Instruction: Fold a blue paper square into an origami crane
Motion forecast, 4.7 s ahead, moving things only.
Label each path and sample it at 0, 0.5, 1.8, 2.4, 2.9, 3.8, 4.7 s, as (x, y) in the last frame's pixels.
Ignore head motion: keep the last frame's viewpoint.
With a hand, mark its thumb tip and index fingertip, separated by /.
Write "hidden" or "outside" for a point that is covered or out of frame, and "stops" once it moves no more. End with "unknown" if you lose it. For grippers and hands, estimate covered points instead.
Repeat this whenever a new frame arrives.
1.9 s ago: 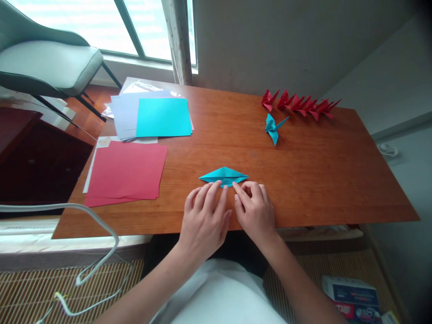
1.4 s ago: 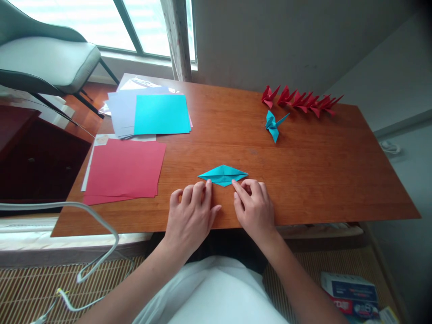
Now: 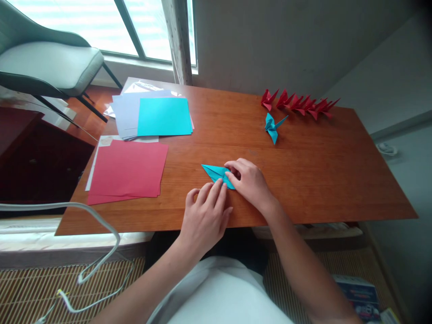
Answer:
left hand: (228, 206)/(227, 186) (216, 197)/(217, 180) (213, 195)/(221, 187) (218, 191)/(220, 191) (212, 192)/(217, 189) (218, 187)/(220, 189) (214, 189)/(218, 189)
right hand: (229, 172)/(226, 168) (230, 194)/(221, 191) (228, 192)/(224, 192) (228, 191)/(225, 191) (229, 190)/(225, 191) (230, 188)/(225, 190) (228, 191)/(226, 192)

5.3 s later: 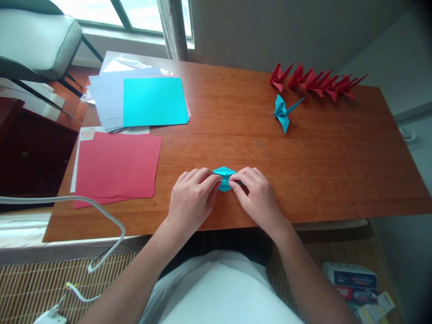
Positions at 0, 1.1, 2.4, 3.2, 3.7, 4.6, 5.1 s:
left hand: (220, 182)/(219, 183) (218, 187)/(221, 189) (220, 180)/(218, 186) (222, 181)/(220, 182) (223, 180)/(220, 181) (200, 180)/(203, 177) (224, 206)/(223, 184)
right hand: (233, 182)/(229, 186) (230, 188)/(227, 190) (231, 181)/(229, 183) (230, 182)/(228, 182) (244, 180)/(233, 179) (229, 180)/(230, 177) (234, 182)/(229, 171)

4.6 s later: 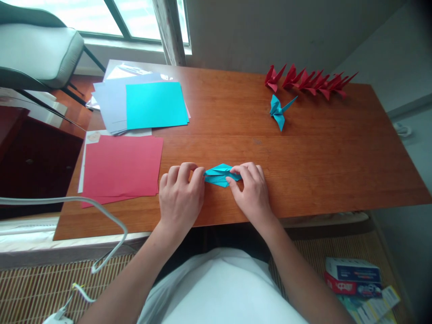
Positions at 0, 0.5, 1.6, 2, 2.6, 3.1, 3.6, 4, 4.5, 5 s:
partly folded blue origami paper: (222, 176) (223, 173) (224, 175) (225, 175) (225, 175) (226, 174) (226, 172) (228, 174) (231, 189) (228, 177)
left hand: (201, 178)/(203, 174) (224, 202)/(223, 181) (224, 207)/(227, 187) (220, 199)/(225, 184) (223, 189)/(224, 182) (219, 186)/(227, 178) (219, 184)/(225, 177) (224, 192)/(228, 176) (224, 186)/(228, 185) (218, 174)/(225, 164)
right hand: (229, 177)/(230, 174) (233, 178)/(228, 169) (231, 186)/(226, 173) (234, 184)/(227, 171) (232, 186)/(229, 174) (236, 182)/(230, 177) (233, 185)/(231, 178) (238, 180)/(233, 178) (246, 180)/(238, 185) (233, 171)/(230, 172)

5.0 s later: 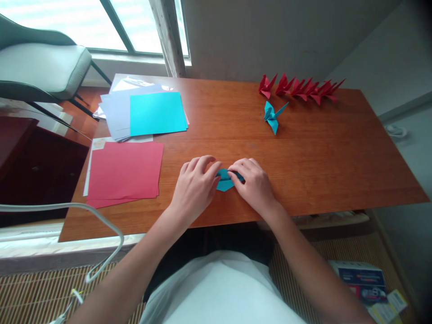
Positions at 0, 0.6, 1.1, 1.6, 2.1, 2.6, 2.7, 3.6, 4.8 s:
left hand: (216, 176)/(222, 167) (215, 186)/(223, 180) (216, 189)/(220, 187) (217, 184)/(221, 184) (217, 181)/(221, 183) (219, 180)/(221, 182) stops
right hand: (230, 173)/(227, 174) (229, 181)/(223, 181) (231, 186)/(224, 186) (230, 185)/(225, 186) (229, 185)/(225, 185) (229, 180)/(227, 184) (229, 180)/(227, 184) stops

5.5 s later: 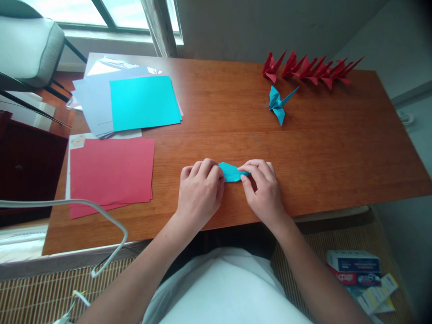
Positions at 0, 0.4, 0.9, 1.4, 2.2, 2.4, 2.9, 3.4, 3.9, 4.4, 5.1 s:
partly folded blue origami paper: (227, 173) (225, 173) (223, 174) (226, 179) (225, 182) (225, 185) (227, 185) stops
left hand: (220, 177)/(221, 179) (217, 178)/(218, 178) (212, 196)/(222, 182) (224, 200)/(222, 175) (217, 197)/(222, 189) (217, 194)/(225, 186) (219, 194)/(224, 189) (218, 192)/(223, 189) (222, 188)/(225, 189) stops
right hand: (245, 177)/(237, 174) (232, 178)/(229, 182) (232, 179)/(226, 174) (235, 187)/(228, 180) (229, 192)/(226, 186) (233, 189)/(225, 182) (235, 194)/(230, 192) (235, 192)/(229, 194) (236, 185)/(234, 191) stops

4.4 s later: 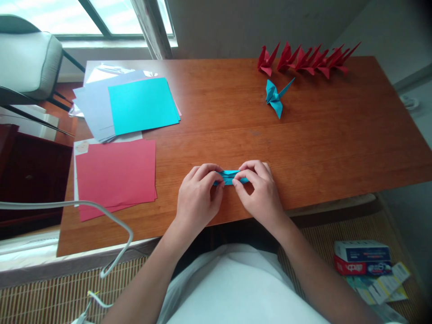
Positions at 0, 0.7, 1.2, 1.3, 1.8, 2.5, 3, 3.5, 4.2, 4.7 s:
left hand: (221, 182)/(223, 186) (223, 181)/(224, 183) (223, 180)/(223, 182) (223, 180)/(223, 182) (222, 180)/(222, 183) (223, 180)/(223, 182) (215, 180)/(216, 182) (224, 208)/(228, 184) (232, 214)/(230, 183) (239, 214)/(230, 182)
right hand: (238, 179)/(236, 183) (237, 179)/(236, 183) (236, 180)/(236, 183) (236, 180)/(235, 183) (235, 179)/(235, 184) (247, 179)/(244, 178) (236, 181)/(236, 188) (237, 186)/(232, 183) (240, 203)/(236, 181) (244, 199)/(239, 181)

